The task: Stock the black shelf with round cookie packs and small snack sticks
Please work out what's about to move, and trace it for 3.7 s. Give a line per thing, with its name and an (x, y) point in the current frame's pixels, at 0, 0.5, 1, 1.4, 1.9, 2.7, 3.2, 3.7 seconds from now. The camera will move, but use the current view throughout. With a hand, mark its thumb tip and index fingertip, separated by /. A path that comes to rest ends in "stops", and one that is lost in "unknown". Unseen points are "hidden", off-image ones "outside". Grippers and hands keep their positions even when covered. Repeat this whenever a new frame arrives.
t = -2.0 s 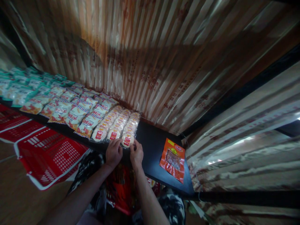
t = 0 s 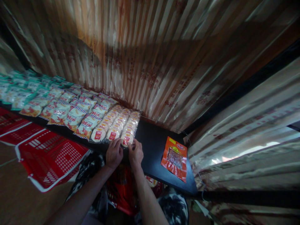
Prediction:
left hand: (119, 147)/(123, 140) (119, 148)/(123, 140) (121, 146)/(123, 140) (122, 146)/(123, 140) (121, 148)/(123, 145) (124, 187)/(130, 177) (124, 197)/(131, 187) (125, 193)/(128, 183)
right hand: (131, 144)/(133, 140) (132, 144)/(133, 140) (131, 144)/(133, 140) (131, 144)/(133, 140) (135, 152)/(134, 146) (142, 183)/(141, 176) (138, 188)/(136, 180) (134, 188)/(129, 179)

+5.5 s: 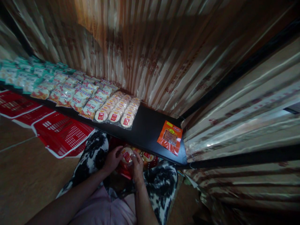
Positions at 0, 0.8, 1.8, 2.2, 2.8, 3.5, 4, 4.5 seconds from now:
round cookie pack with red label: (127, 156) (125, 151) (126, 149) (124, 149) (121, 151) stops
left hand: (121, 154)/(123, 146) (118, 149)/(120, 145) (122, 150)/(122, 145) (123, 150)/(121, 145) (121, 150)/(120, 147) (115, 149)/(118, 145) stops

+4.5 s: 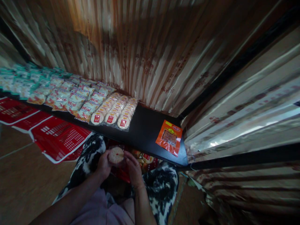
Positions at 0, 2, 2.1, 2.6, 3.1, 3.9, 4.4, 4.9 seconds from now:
round cookie pack with red label: (116, 156) (126, 153) (126, 153) (123, 152) (115, 144) (109, 128) (109, 123) (110, 121)
left hand: (112, 151)/(116, 150) (121, 152)/(120, 146) (121, 151)/(120, 146) (118, 149)/(118, 144) (109, 141)/(110, 136) (102, 129)/(103, 124) (103, 123)/(105, 119) (106, 127)/(109, 120)
right hand: (127, 160)/(125, 154) (132, 156)/(128, 151) (131, 156)/(127, 151) (128, 155)/(125, 151) (117, 148)/(116, 146) (114, 132)/(112, 130) (114, 129)/(114, 124) (115, 128)/(116, 121)

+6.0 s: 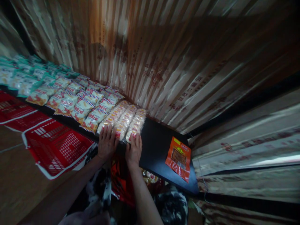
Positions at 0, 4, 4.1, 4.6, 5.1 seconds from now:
round cookie pack with red label: (152, 177) (130, 176) (130, 175) (130, 176) (136, 184)
right hand: (131, 144)/(132, 135) (135, 179)/(133, 176) (135, 179)/(133, 176) (135, 178)/(133, 177) (138, 190)/(136, 183)

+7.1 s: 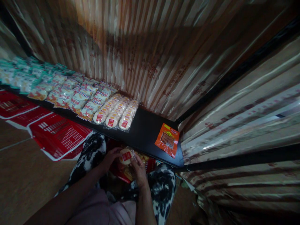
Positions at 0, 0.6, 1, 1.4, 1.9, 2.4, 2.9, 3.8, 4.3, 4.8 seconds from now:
round cookie pack with red label: (126, 156) (121, 153) (119, 152) (120, 152) (122, 151) (122, 151) (123, 151) (125, 153) (129, 153) (128, 153)
left hand: (122, 154)/(124, 151) (118, 150)/(118, 146) (118, 152)/(120, 145) (117, 151)/(120, 146) (118, 149)/(121, 145) (118, 149)/(120, 145) (118, 149)/(121, 146) (124, 153)/(124, 152) (124, 156)/(127, 151) (122, 152)/(124, 148)
right hand: (133, 159)/(132, 153) (125, 161)/(124, 156) (122, 163)/(118, 159) (123, 162)/(119, 159) (126, 161)/(121, 157) (128, 163)/(122, 157) (125, 164)/(123, 155) (121, 163)/(126, 154) (129, 162)/(130, 156) (132, 160)/(131, 155)

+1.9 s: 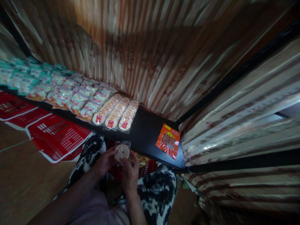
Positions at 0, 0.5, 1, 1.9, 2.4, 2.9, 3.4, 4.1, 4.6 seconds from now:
round cookie pack with red label: (122, 153) (122, 152) (123, 153) (125, 155) (129, 155) (128, 155) (127, 154) (126, 142) (125, 134)
left hand: (118, 151)/(121, 147) (118, 151)/(120, 146) (118, 151)/(121, 147) (124, 156)/(124, 154) (124, 158)/(127, 153) (123, 155)/(124, 150) (121, 154)/(122, 146) (120, 144)/(121, 138) (120, 136)/(121, 130)
right hand: (126, 163)/(121, 159) (128, 165)/(122, 159) (126, 166)/(123, 157) (121, 165)/(127, 156) (130, 164)/(130, 158) (132, 162)/(131, 157) (130, 160)/(132, 155) (129, 148)/(130, 145) (129, 139)/(129, 136)

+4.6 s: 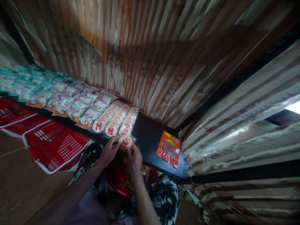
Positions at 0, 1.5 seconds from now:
round cookie pack with red label: (125, 142) (125, 135)
right hand: (129, 147)/(129, 144) (129, 140)/(128, 139)

